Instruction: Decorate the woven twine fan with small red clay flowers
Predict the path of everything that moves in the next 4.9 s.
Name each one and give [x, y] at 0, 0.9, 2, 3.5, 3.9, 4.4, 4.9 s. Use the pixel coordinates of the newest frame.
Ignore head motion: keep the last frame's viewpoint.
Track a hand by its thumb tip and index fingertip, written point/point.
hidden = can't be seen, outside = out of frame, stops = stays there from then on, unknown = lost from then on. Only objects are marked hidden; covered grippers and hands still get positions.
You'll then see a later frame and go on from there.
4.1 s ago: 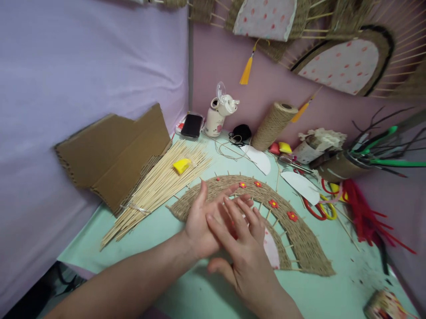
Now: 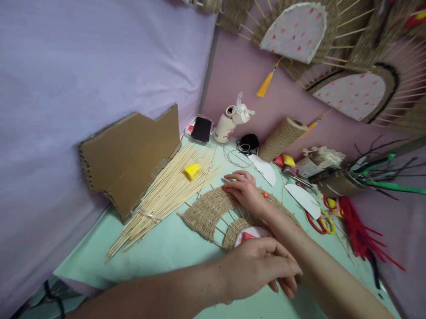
red clay in clear plastic packet: [248, 236] [248, 236] [248, 236] [269, 232] [270, 231] [273, 235] [274, 236]
left hand: [303, 270]/[297, 274] [303, 270]/[298, 273] [306, 293]/[299, 278] [257, 231]/[268, 222] [256, 229]/[268, 222] [256, 230]/[271, 226] [256, 232]/[269, 227]
right hand: [225, 187]/[222, 188] [234, 188]/[224, 188] [283, 202]/[273, 192] [304, 248]/[304, 239] [302, 245]/[307, 243] [296, 245]/[303, 246] [291, 244]/[288, 235]

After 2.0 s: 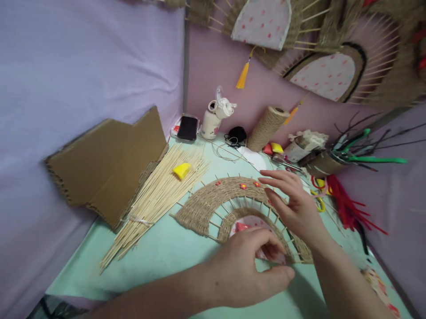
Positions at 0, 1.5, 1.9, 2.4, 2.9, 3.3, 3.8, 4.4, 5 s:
red clay in clear plastic packet: [242, 228] [262, 219] [262, 219] [266, 222] [268, 223] [266, 225] [266, 225] [285, 242] [285, 242]
small red clay ball: hidden hidden hidden hidden hidden hidden hidden [281, 228] [273, 236]
left hand: [292, 270]/[286, 258] [248, 220]/[258, 210] [247, 219]/[257, 210] [247, 220]/[260, 213] [247, 221]/[259, 215] [247, 226]/[258, 219] [248, 225]/[256, 218] [274, 234]/[272, 224] [282, 240]/[272, 238]
right hand: [268, 189]/[258, 181] [291, 229]/[289, 221] [290, 227]/[293, 224] [285, 228]/[290, 228] [280, 227]/[276, 220] [275, 228]/[273, 230] [271, 227]/[268, 232] [285, 229]/[280, 228] [279, 241]/[273, 231]

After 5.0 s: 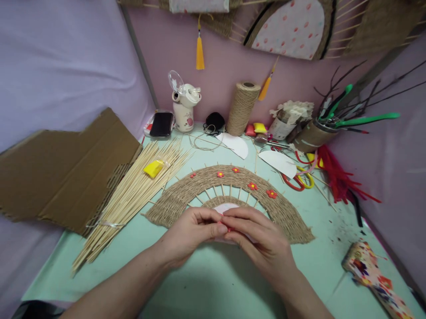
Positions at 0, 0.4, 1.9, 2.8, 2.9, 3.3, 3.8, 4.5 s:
red clay in clear plastic packet: [221, 232] [221, 232] [221, 232] [221, 232] [221, 232] [221, 232] [221, 232] [229, 225]
small red clay ball: [224, 226] [228, 220] [224, 221] [223, 221] [222, 221] [225, 220] [219, 211] hidden
left hand: [232, 228]/[229, 227] [230, 219]/[230, 227] [228, 221]/[225, 200] [226, 215]/[224, 201] [224, 211]/[224, 202] [231, 222]/[223, 216] [219, 209]/[224, 210] [224, 223]/[219, 225]
right hand: [229, 231]/[219, 221] [234, 221]/[227, 215] [231, 223]/[224, 215] [228, 223]/[221, 224] [229, 223]/[224, 224] [230, 224]/[225, 225] [252, 217]/[251, 223] [247, 222]/[244, 229]

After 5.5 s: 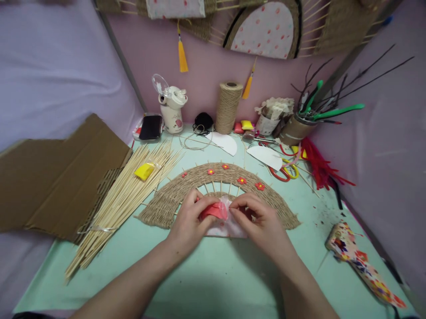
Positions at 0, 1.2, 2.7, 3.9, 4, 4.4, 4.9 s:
red clay in clear plastic packet: [216, 210] [216, 213] [195, 218] stops
left hand: [210, 213]/[220, 203] [217, 214]/[222, 211] [180, 184]/[197, 179] [156, 181]/[194, 175] [161, 182]/[198, 178] [164, 182]/[200, 179] [159, 181]/[193, 175]
right hand: [234, 207]/[231, 212] [229, 212]/[231, 218] [210, 220]/[202, 202] [175, 252]/[176, 208] [176, 251]/[178, 205] [170, 268]/[171, 213] [173, 266]/[171, 216]

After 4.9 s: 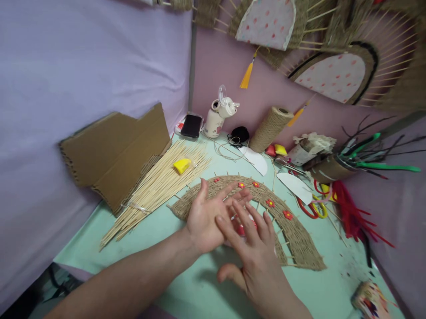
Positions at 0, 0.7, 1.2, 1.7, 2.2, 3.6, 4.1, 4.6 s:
small red clay ball: hidden hidden hidden hidden [238, 186] [219, 183] stops
left hand: [207, 179]/[240, 183] [208, 179]/[239, 182] [211, 181]/[242, 186] [207, 180]/[238, 185] [238, 202]/[244, 214] [255, 226]/[257, 234] stops
right hand: [211, 265]/[215, 215] [214, 263]/[218, 213] [213, 261]/[220, 209] [225, 232]/[219, 211] [241, 189]/[238, 187] [218, 178]/[218, 184] [214, 180]/[216, 185] [214, 180]/[217, 187]

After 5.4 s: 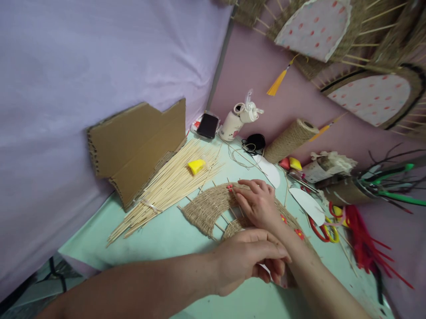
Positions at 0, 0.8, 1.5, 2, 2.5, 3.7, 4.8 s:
red clay in clear plastic packet: [268, 247] [268, 247] [268, 247] [270, 229] [286, 239] [280, 241] [302, 266]
left hand: [289, 250]/[286, 258] [290, 251]/[285, 259] [261, 259]/[270, 227] [257, 231]/[263, 219] [258, 236]/[269, 227] [261, 238]/[271, 234] [287, 254]/[282, 253]
right hand: [238, 193]/[231, 189] [236, 194]/[229, 189] [310, 233]/[296, 223] [310, 250]/[305, 243] [301, 248]/[302, 257] [287, 245]/[280, 241] [290, 253]/[286, 248]

